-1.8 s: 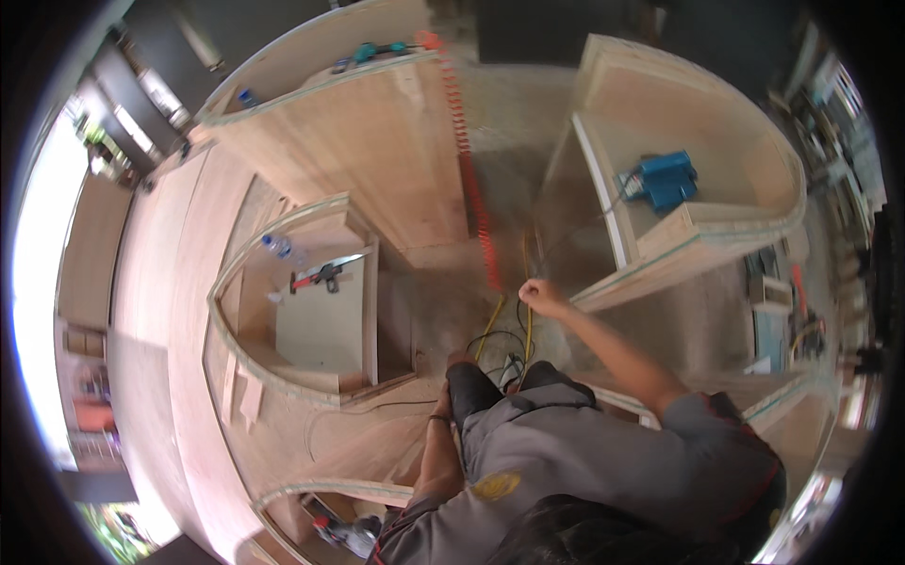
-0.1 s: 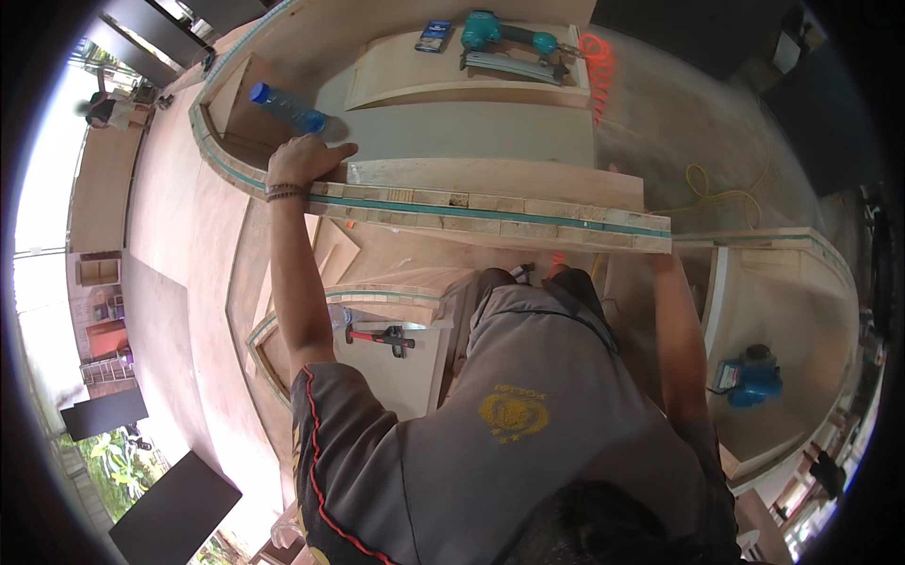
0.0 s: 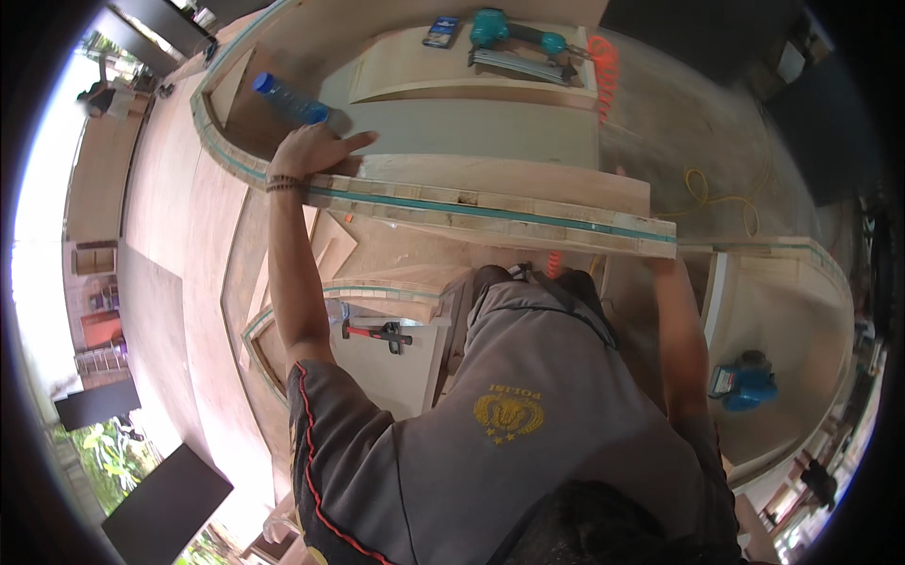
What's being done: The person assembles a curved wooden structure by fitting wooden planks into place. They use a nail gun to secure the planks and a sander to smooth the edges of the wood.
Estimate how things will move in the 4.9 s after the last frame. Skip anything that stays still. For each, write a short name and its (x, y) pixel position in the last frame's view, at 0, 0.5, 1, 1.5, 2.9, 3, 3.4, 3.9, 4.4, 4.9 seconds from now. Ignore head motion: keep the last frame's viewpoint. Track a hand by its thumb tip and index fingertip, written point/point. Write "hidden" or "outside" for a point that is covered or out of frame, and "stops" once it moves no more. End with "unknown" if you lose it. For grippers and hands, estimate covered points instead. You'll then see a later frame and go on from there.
plywood shelf panel: (495, 178) (520, 151) (555, 78) (596, 328) (376, 383) (381, 383) (382, 390) (382, 376) (370, 383) (370, 383)
blue electric planer: (745, 384) (745, 384) (745, 384) (745, 384) (745, 384) (745, 384) (745, 384) (745, 384) (740, 367) (709, 414)
left hand: (374, 148)/(349, 155) (431, 159)/(412, 129) (499, 87)/(516, 33) (398, 429)/(400, 491) (360, 394)/(373, 364) (353, 396)/(364, 368) (356, 376)/(334, 384) (342, 377)/(326, 384) (360, 402)/(334, 418) (547, 429)/(555, 418)
right hand: (635, 199)/(612, 177) (629, 160)/(610, 159) (718, 141)/(674, 134) (831, 291)/(824, 258) (456, 409)/(452, 394) (455, 401)/(452, 385) (458, 411)/(452, 387) (723, 371)/(743, 373) (772, 354)/(770, 353) (714, 425)/(717, 418)

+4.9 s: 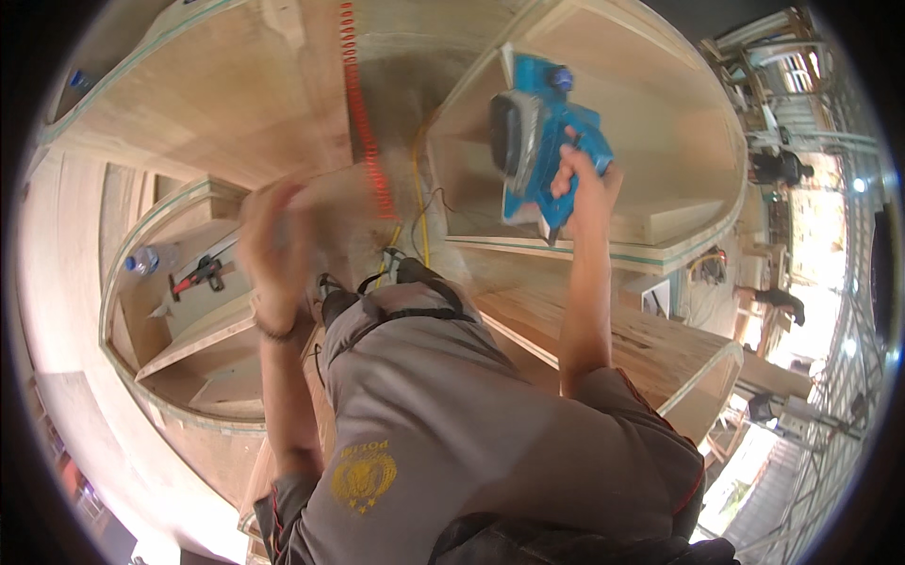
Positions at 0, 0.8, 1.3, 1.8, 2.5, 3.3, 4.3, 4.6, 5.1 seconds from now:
plywood shelf panel: (201, 339) (201, 339) (201, 339) (223, 323) (233, 310) (235, 308) (224, 309) (219, 313) (217, 314)
blue electric planer: (549, 144) (351, 256) (345, 242) (316, 268) (289, 289) (281, 291) (260, 301) (256, 303) (249, 307)
left hand: (295, 214)/(288, 187) (312, 266)/(282, 252) (302, 242)/(283, 260) (163, 342)/(155, 365) (157, 357)/(147, 369) (157, 356)/(150, 369) (159, 349)/(163, 348) stops
right hand: (563, 149)/(565, 144) (363, 289)/(347, 259) (357, 274)/(344, 248) (326, 289)/(330, 268) (300, 309)/(315, 290) (287, 305)/(306, 289) (260, 315)/(278, 300) (256, 317)/(274, 302) (246, 322)/(262, 308)

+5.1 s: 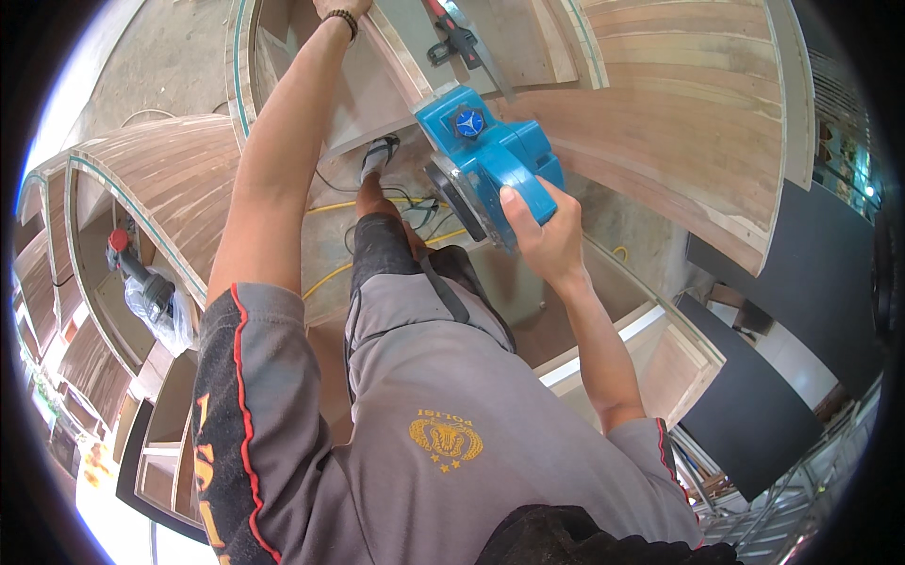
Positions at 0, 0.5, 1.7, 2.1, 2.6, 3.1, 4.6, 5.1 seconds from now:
plywood shelf panel: (382, 45) (375, 33) (403, 85) (393, 66) (379, 43) (370, 22) (376, 30) (412, 103)
blue electric planer: (489, 164) (464, 126) (516, 213) (494, 185) (474, 148) (448, 97) (472, 144) (406, 50)
right hand: (505, 192)/(510, 201) (477, 135)/(486, 149) (545, 242)/(541, 255) (516, 212)/(517, 230) (494, 164)/(498, 187) (461, 93)/(467, 122) (489, 166)/(496, 189) outside/(421, 28)

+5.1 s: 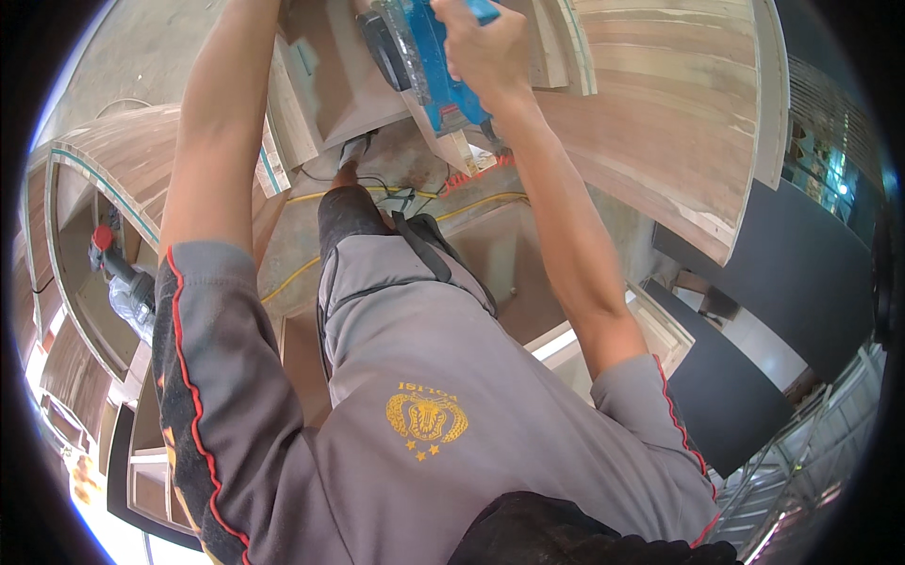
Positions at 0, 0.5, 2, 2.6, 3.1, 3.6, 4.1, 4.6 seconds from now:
plywood shelf panel: (413, 96) (405, 70) (398, 57) (398, 57) (398, 57) (416, 62) (409, 65) (434, 86)
blue electric planer: (428, 49) (525, 188) (401, 12) outside (593, 198) (596, 330) (602, 349) (608, 369)
left hand: outside outside outside (251, 89)/(261, 79) (419, 109)/(420, 83) (457, 155)/(457, 134) (446, 114)/(432, 102) (439, 144)/(440, 114)
right hand: outside/(443, 29) (551, 203)/(545, 219) outside/(426, 17) outside (624, 195)/(601, 211) (603, 342)/(594, 330) (607, 357)/(599, 343) (606, 372)/(598, 362)

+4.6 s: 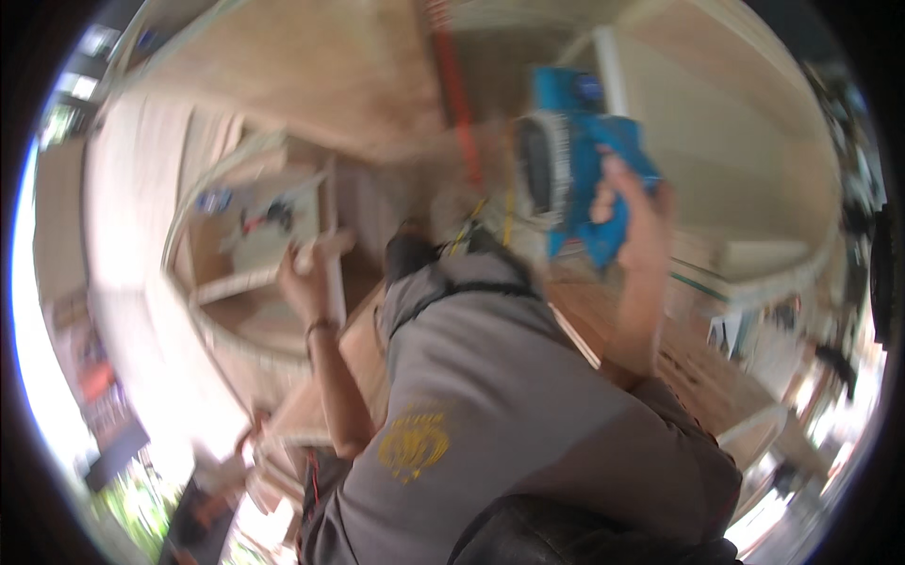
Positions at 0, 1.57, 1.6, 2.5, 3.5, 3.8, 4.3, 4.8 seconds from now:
plywood shelf panel: (269, 271) (266, 275) (267, 275) (282, 272) (252, 244) (268, 123) outside outside
blue electric planer: (583, 162) (684, 154) stops
left hand: (325, 258)/(308, 250) (291, 266)/(266, 277) (284, 270)/(262, 285) (271, 275)/(277, 277) (193, 305)/(196, 282) (162, 266)/(166, 207) outside outside
right hand: (605, 160)/(600, 157) (712, 127)/(713, 129) (713, 127)/(713, 129) (714, 139)/(739, 147) (392, 247)/(393, 171) (541, 74)/(501, 59) outside outside

